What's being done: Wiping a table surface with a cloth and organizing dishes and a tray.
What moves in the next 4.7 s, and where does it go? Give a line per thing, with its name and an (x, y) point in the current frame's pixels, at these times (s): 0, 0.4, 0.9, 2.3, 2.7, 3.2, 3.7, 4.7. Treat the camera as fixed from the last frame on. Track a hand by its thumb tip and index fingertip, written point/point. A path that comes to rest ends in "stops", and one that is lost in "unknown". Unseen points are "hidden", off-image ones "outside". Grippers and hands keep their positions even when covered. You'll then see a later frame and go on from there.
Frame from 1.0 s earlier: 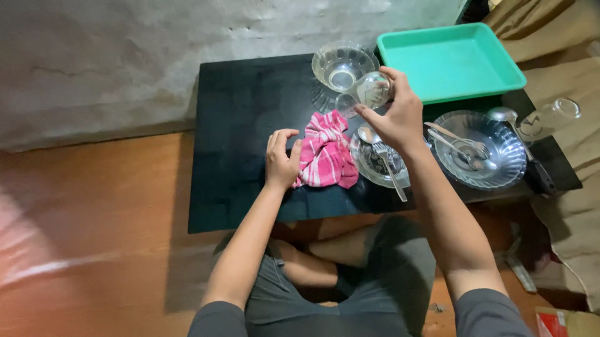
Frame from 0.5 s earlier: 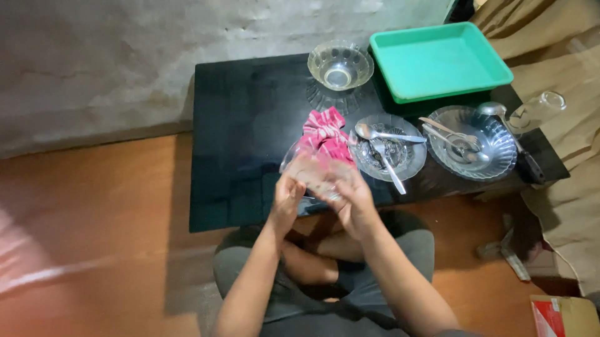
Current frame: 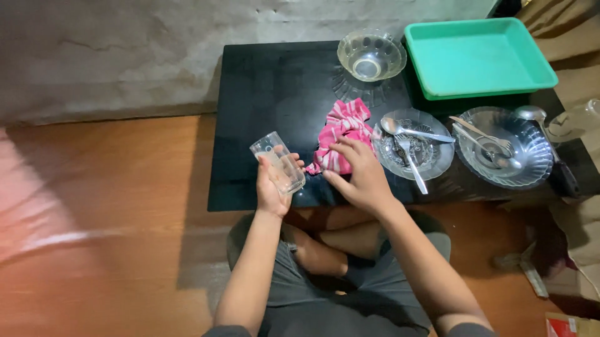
clear drinking glass: (277, 163) (280, 164) (308, 172) (260, 166) (265, 168) (265, 168) (268, 167) (337, 185)
pink and white striped cloth: (343, 135) (347, 146) (330, 172) (325, 127) (321, 119) (332, 141) (349, 201) (360, 229)
left hand: (259, 157)/(281, 147) (258, 160)/(282, 148) (310, 176)/(303, 159) (244, 169)/(253, 149) (255, 170)/(255, 149) (253, 171)/(256, 151) (257, 169)/(258, 150) (334, 203)/(320, 178)
right hand: (325, 175)/(329, 146) (327, 176)/(324, 165) (335, 195)/(337, 174) (332, 186)/(332, 173) (295, 167)/(301, 141) (364, 127)/(359, 120) (376, 194)/(365, 189) (352, 219)/(361, 181)

